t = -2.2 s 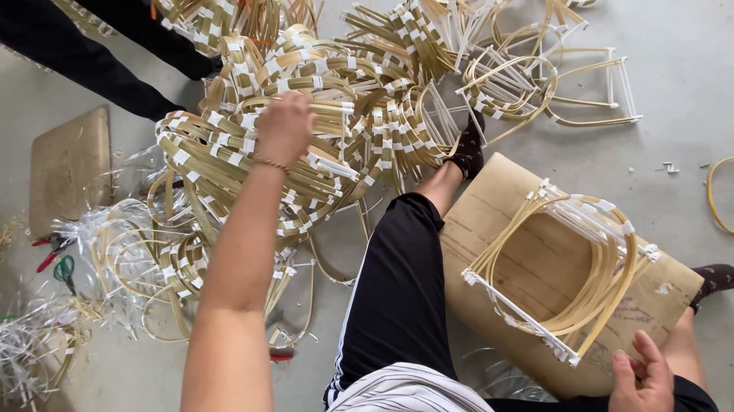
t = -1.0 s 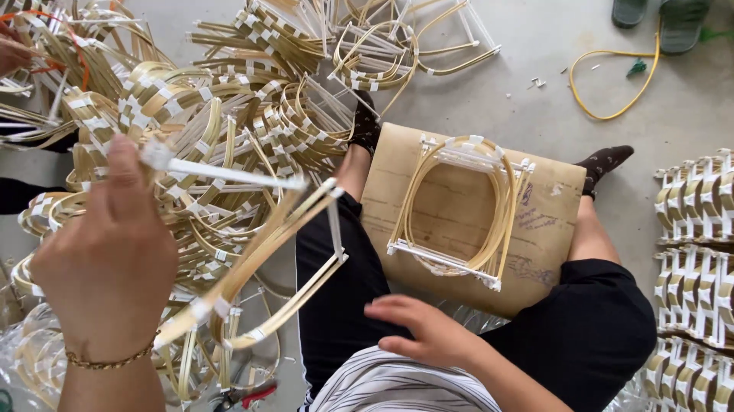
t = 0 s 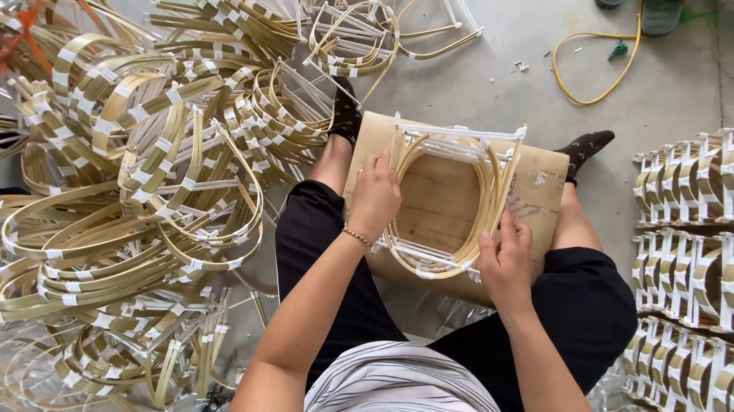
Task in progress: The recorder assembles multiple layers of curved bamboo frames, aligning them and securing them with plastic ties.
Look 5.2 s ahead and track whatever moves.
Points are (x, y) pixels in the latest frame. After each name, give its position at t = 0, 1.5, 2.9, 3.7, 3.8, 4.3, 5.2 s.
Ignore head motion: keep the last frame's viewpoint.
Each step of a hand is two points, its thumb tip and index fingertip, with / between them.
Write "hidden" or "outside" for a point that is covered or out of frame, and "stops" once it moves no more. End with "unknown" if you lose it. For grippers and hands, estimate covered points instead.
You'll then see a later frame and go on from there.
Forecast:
U-shaped bamboo frame with white crossbar: hidden (213, 194) (335, 355) (345, 282) (345, 281) (471, 216) (456, 210)
U-shaped bamboo frame with white crossbar: hidden hidden (333, 324) (322, 334) (322, 318) (323, 309) (323, 309)
left hand: (395, 174)/(388, 145) (265, 251)/(259, 242) (272, 343)/(279, 291) (313, 275)/(280, 244) (300, 285)/(283, 251) (386, 212)/(382, 178) (394, 192)/(379, 161)

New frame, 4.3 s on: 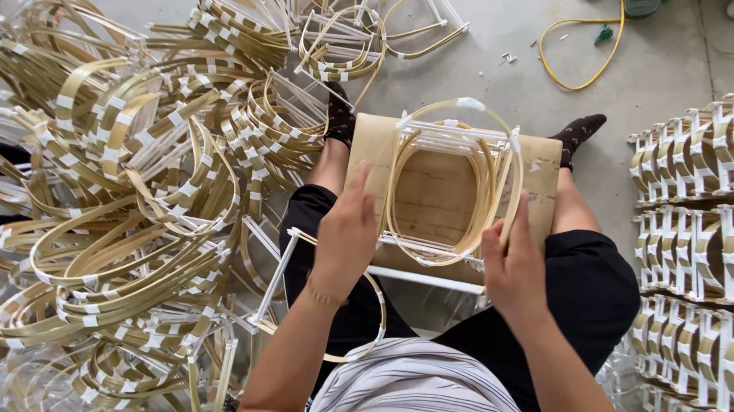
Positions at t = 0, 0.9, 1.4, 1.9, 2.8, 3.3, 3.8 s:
U-shaped bamboo frame with white crossbar: (321, 298) (321, 298) (314, 284) (357, 275) (451, 174) (454, 173) hidden
left hand: (368, 199)/(361, 166) (379, 182)/(362, 153) (291, 316)/(287, 334) (290, 253)/(281, 233) (391, 152)/(386, 132) (411, 138)/(377, 106) (331, 213)/(308, 193)
right hand: (484, 233)/(522, 193) (486, 211)/(514, 182) (386, 302)/(385, 278) (401, 288)/(432, 233) (494, 185)/(519, 151) (519, 180)/(558, 150) (560, 334)/(587, 332)

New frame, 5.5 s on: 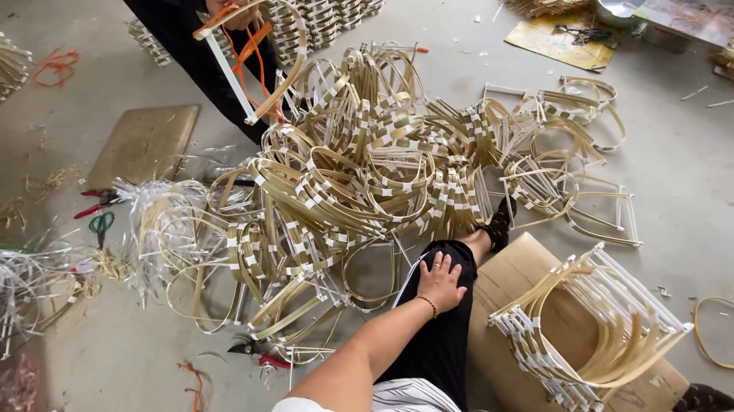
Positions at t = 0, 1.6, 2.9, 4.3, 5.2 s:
stack of curved bamboo frames: (585, 326) (585, 326) (476, 349) (568, 384) (584, 388)
left hand: (464, 291)/(457, 264) (443, 246)/(443, 247) (502, 403)/(500, 411) (552, 368)/(566, 352) (627, 411)/outside

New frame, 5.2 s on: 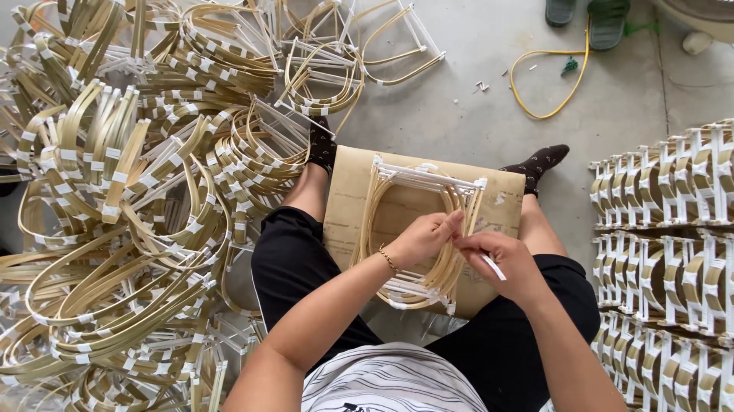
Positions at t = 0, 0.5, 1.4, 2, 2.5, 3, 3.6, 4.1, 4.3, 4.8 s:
white plastic tie: (476, 250) (470, 235) (479, 243) (494, 226) (484, 228) (478, 237) (481, 236) (483, 233) (482, 233) (492, 242)
left hand: (460, 215)/(456, 240) (440, 215)/(445, 220) (465, 210)/(463, 222) (490, 231)/(492, 226) (479, 229)/(493, 217) (470, 235)/(472, 228) (467, 233)/(469, 229) (469, 230)/(468, 226) (462, 226)/(458, 224) (428, 210)/(425, 202)
right hand: (463, 252)/(455, 244) (481, 244)/(486, 241) (511, 233)/(513, 250) (509, 230)/(502, 217) (480, 233)/(477, 224) (484, 239)/(478, 232) (477, 240)/(476, 233) (475, 232)/(482, 226) (489, 238)/(491, 233) (580, 365)/(580, 359)

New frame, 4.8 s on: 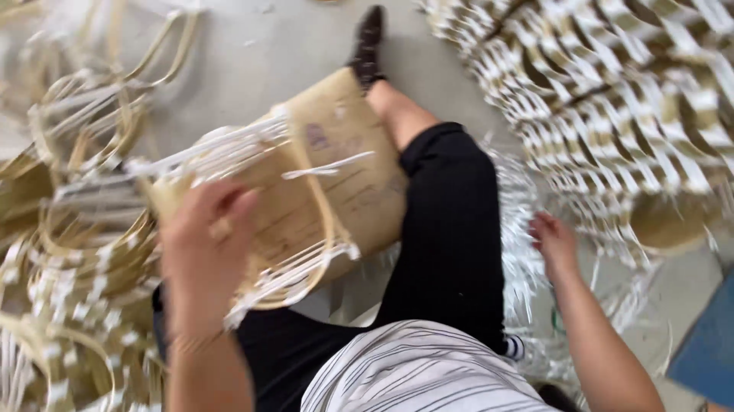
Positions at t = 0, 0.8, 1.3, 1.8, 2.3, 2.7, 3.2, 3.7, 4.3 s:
stack of curved bamboo frames: (252, 212) (234, 225) (332, 198) (337, 197) (352, 198) (341, 208) (288, 237) (303, 225) (309, 220)
white plastic tie: hidden (591, 293) (417, 131) hidden hidden hidden (232, 257) (272, 274) (263, 261)
left hand: (244, 197)/(235, 190) (190, 253)/(198, 248) (276, 215)/(287, 219) (287, 232)/(284, 210) (289, 237)/(289, 227) (252, 237)/(255, 243) (201, 301)/(198, 305) (282, 284)/(285, 285) (259, 281)/(256, 284)
right hand: (533, 222)/(532, 215) (618, 236)/(625, 232) (360, 192)/(366, 186) (299, 205)/(300, 200) (298, 205)/(301, 201) (313, 207)/(315, 204) (311, 243)/(305, 237) (266, 276)/(284, 277) (271, 260)/(292, 259)

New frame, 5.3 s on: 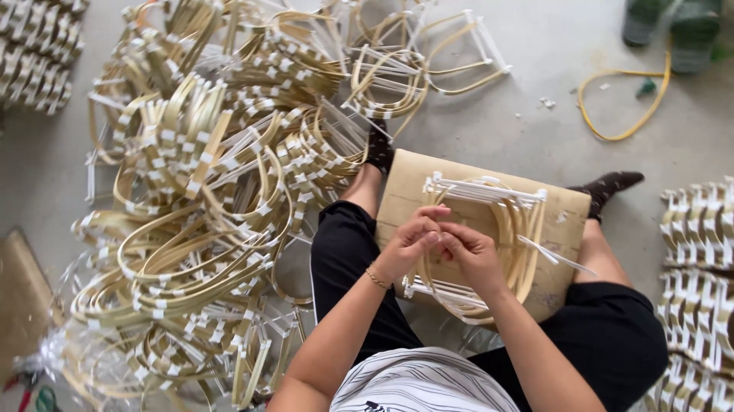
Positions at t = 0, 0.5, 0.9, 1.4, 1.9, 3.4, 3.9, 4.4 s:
stack of curved bamboo frames: (476, 246) (449, 249) stops
white plastic tie: (439, 232) (434, 233) (429, 233) (425, 229) (415, 241) (404, 243) (401, 245) (411, 246)
left hand: (435, 236)/(438, 241) (450, 241)/(446, 235) (418, 238)/(408, 213) (413, 239)/(418, 234) (374, 224)/(381, 227) (397, 243)/(403, 233) (392, 233)/(395, 224) (404, 250)/(402, 244)
right hand: (443, 238)/(434, 230) (439, 242)/(430, 235) (431, 232)/(422, 226) (425, 242)/(420, 231) (442, 248)/(441, 245) (412, 242)/(407, 239) (407, 246)/(404, 245) (407, 250)/(409, 243)

